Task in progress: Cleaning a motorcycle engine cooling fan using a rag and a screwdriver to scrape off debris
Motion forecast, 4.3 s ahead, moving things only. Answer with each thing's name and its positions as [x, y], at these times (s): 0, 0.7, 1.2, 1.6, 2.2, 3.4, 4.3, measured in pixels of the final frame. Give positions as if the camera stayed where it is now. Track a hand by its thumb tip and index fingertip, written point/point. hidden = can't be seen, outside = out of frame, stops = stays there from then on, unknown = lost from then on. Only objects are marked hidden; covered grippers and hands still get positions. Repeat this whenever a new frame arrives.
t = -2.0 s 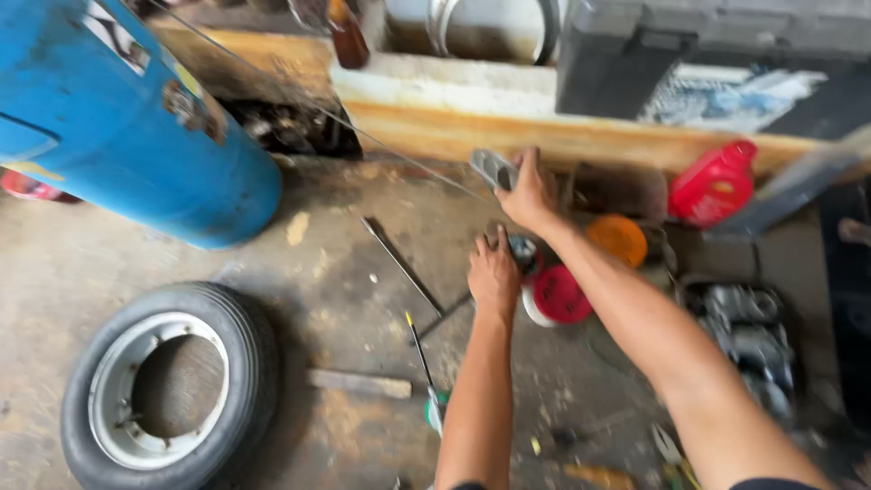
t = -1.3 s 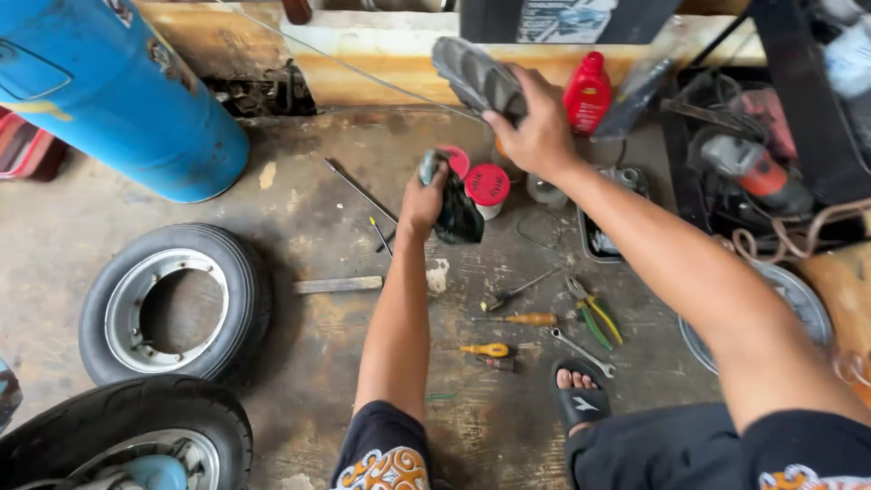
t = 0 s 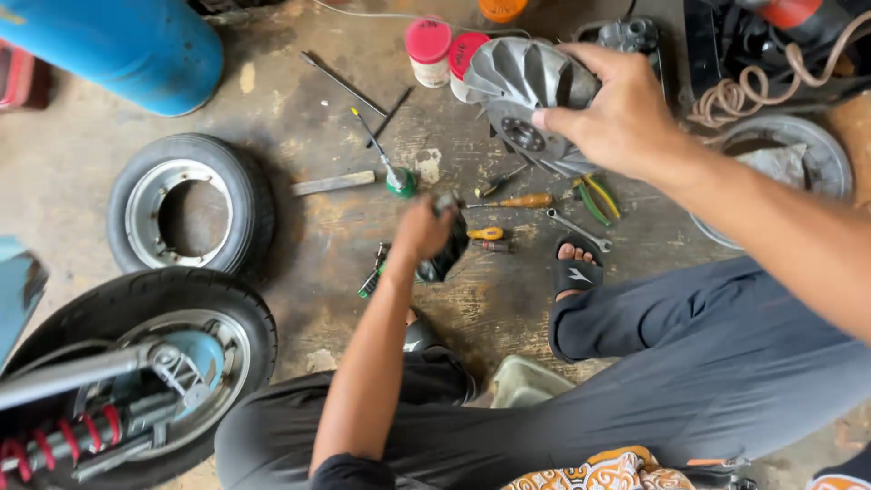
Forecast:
finned metal cooling fan: [533, 102] [496, 223] [417, 272] [289, 309] [307, 297] [374, 268] [458, 283]
dirty teal rag: [444, 240] [523, 314] stops
wooden-handled wire brush: [333, 182] [333, 182] [333, 182] [333, 182] [333, 182] [446, 201] [486, 236]
left hand: [451, 209]/[437, 213] [408, 202]/[451, 196] [339, 261]/[383, 254] [222, 287]/[269, 284] [244, 320]/[297, 294] [296, 278]/[342, 256] [392, 256]/[414, 262]
right hand: [545, 121]/[549, 56] [526, 215]/[537, 186] [469, 204]/[454, 194] [473, 324]/[450, 299] [324, 206]/[331, 172] [470, 234]/[456, 194] [500, 251]/[480, 220]

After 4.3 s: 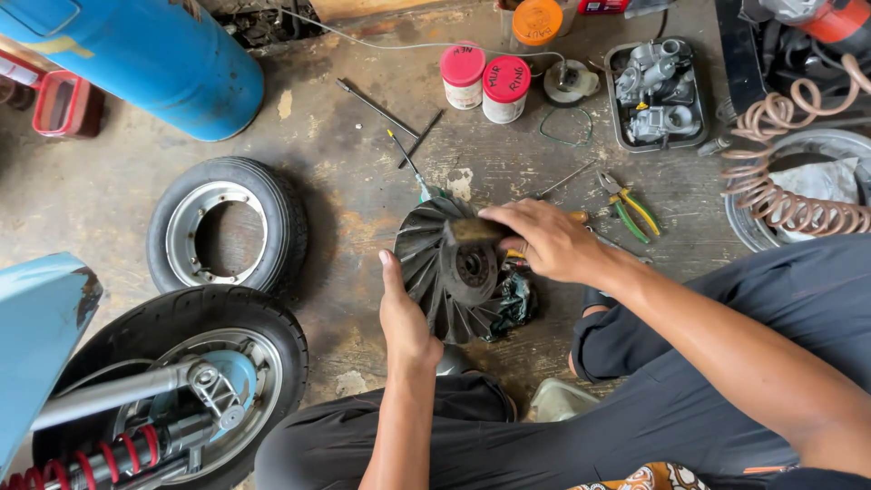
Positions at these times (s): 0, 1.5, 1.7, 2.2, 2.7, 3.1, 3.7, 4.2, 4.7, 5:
wooden-handled wire brush: [490, 229] [501, 219] [493, 225] [495, 220] [492, 221] [470, 258] [471, 243] [461, 259] [456, 260] [454, 276]
left hand: [381, 235]/[411, 249] [399, 239]/[427, 242] [399, 246]/[436, 244] [392, 254]/[426, 246] [392, 268]/[457, 267] [397, 264]/[449, 257] [391, 245]/[428, 239] [382, 247]/[421, 237] stops
right hand: [503, 242]/[482, 210] [531, 212]/[508, 214] [521, 225]/[500, 220] [515, 226]/[503, 214] [508, 232]/[505, 214] [491, 262]/[481, 251] [492, 246]/[485, 235] [480, 273]/[477, 255] [479, 281]/[472, 261] [479, 294]/[467, 270]

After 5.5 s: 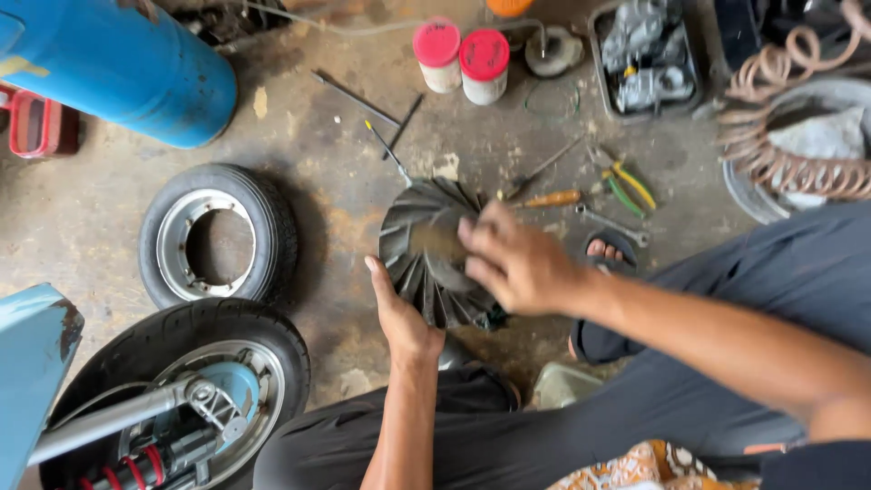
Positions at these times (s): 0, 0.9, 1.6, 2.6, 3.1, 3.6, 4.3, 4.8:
wooden-handled wire brush: [446, 242] [450, 232] [483, 201] [484, 209] [504, 205] [491, 225] [530, 160] [517, 203]
left hand: [362, 249]/[410, 233] [360, 255]/[403, 238] [396, 267]/[446, 265] [400, 280]/[442, 279] [347, 272]/[378, 248] [357, 270]/[387, 254] [347, 261]/[390, 239] [337, 258]/[382, 238]
right hand: [471, 268]/[462, 242] [470, 260]/[466, 240] [490, 222]/[487, 200] [492, 234]/[497, 209] [509, 234]/[522, 200] [496, 251]/[500, 221] [540, 177]/[534, 133] [536, 210]/[515, 179]

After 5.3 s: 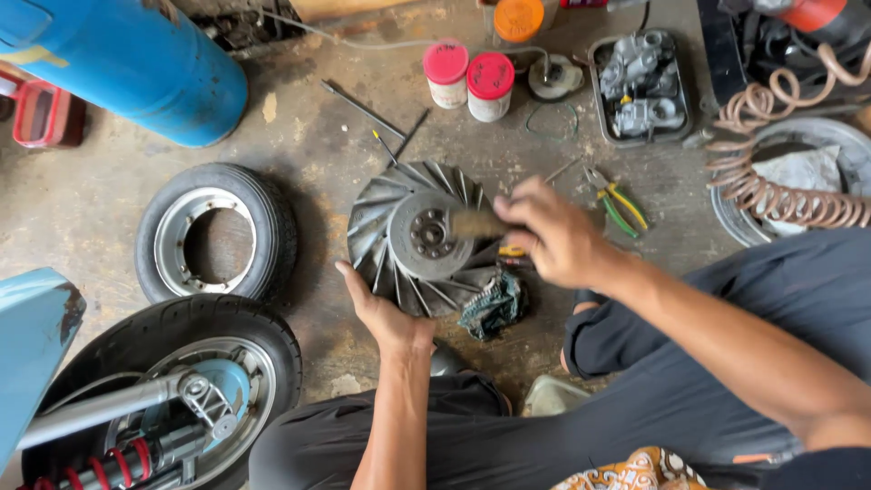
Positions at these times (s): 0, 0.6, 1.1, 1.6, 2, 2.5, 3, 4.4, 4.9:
finned metal cooling fan: [423, 240] [423, 241] [418, 241] [384, 228] [361, 223] [379, 229] [377, 215] [386, 214] [410, 219]
dirty teal rag: [493, 305] [493, 305] [493, 305] [493, 305] [493, 305] [493, 305] [474, 287] [503, 287] [452, 312]
wooden-handled wire brush: [490, 223] [489, 249] [495, 198] [486, 242] [496, 225] stops
left hand: [329, 249]/[374, 230] [327, 248]/[378, 225] [322, 252]/[367, 229] [296, 264]/[335, 233] [269, 260]/[301, 225] [284, 270]/[316, 240] [285, 247]/[318, 222] [294, 259]/[322, 231] [318, 251]/[345, 229]
right hand: [503, 240]/[502, 217] [496, 260]/[490, 247] [513, 213]/[507, 186] [495, 254]/[499, 216] [499, 233]/[506, 214] [473, 288]/[476, 261] [484, 259]/[482, 239] [517, 268]/[525, 249] [463, 291]/[457, 289]

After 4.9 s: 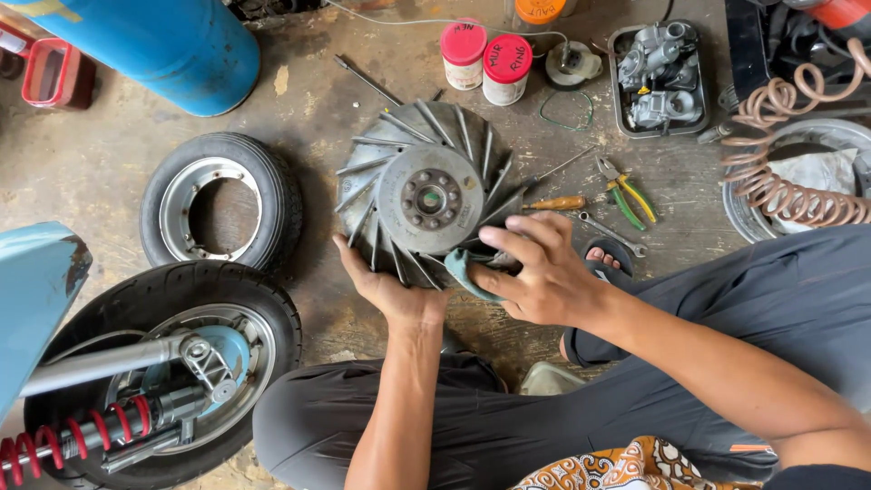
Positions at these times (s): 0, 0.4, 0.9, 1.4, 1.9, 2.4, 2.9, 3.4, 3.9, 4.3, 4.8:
finned metal cooling fan: [426, 195] [441, 197] [402, 194] [423, 206] [434, 207] [411, 197] [408, 206] [420, 212] [419, 203] [407, 213] [436, 224]
dirty teal rag: [476, 271] [485, 269] [540, 242] [502, 258] [509, 257] [592, 185] [557, 228] [521, 262] [532, 243] [555, 212] [529, 247]
left hand: [333, 222]/[360, 202] [336, 224]/[378, 197] [302, 229]/[344, 201] [322, 225]/[366, 203] [332, 224]/[373, 203] [317, 237]/[352, 210] [316, 241]/[336, 215] [323, 255]/[338, 221] [328, 258]/[338, 214] [316, 279]/[312, 231] [372, 297]/[385, 271]
right hand: [476, 269]/[470, 267] [475, 271]/[481, 265] [538, 249]/[548, 243] [494, 264]/[476, 251] [500, 260]/[500, 256] [584, 163]/[579, 159] [526, 225]/[538, 211] [499, 242]/[488, 228] [517, 208]/[502, 215] [520, 201]/[522, 179] [505, 219]/[489, 192]

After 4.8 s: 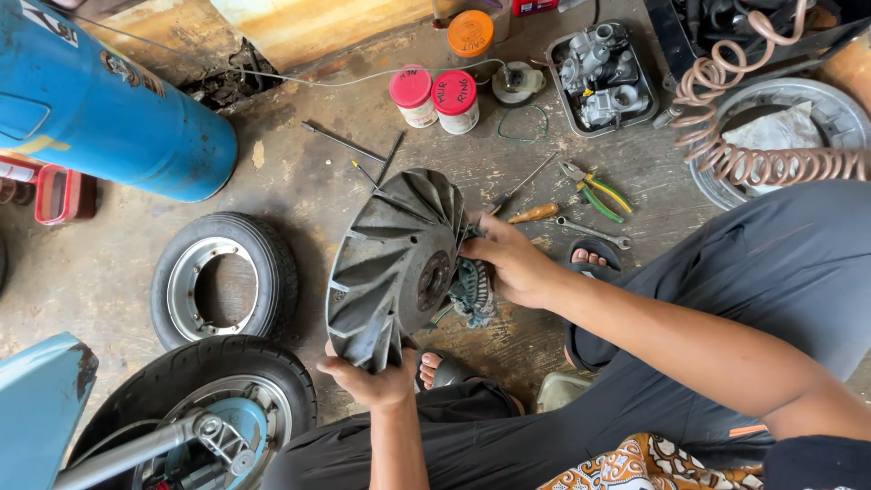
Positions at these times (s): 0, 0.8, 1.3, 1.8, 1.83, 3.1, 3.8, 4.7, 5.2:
finned metal cooling fan: [399, 268] [446, 235] [436, 258] [437, 260] [437, 260] [452, 275] [449, 268] [448, 258] [429, 258]
dirty teal rag: [472, 283] [521, 190] [533, 208] [511, 195] [505, 197] [553, 168] [504, 198] [505, 204] [502, 243]
left hand: [347, 351]/[357, 323] [367, 279]/[401, 250] [351, 297]/[378, 260] [363, 316]/[393, 271] [365, 316]/[394, 275] [358, 316]/[388, 275] [373, 302]/[402, 266] [371, 294]/[402, 257] [364, 312]/[392, 271]
right hand: [465, 251]/[448, 226] [508, 201]/[507, 206] [537, 164]/[498, 182] [513, 183]/[479, 135] [506, 188]/[476, 139] [544, 182]/[563, 157] [474, 253]/[496, 224] [496, 206]/[497, 189] [485, 235]/[477, 209]

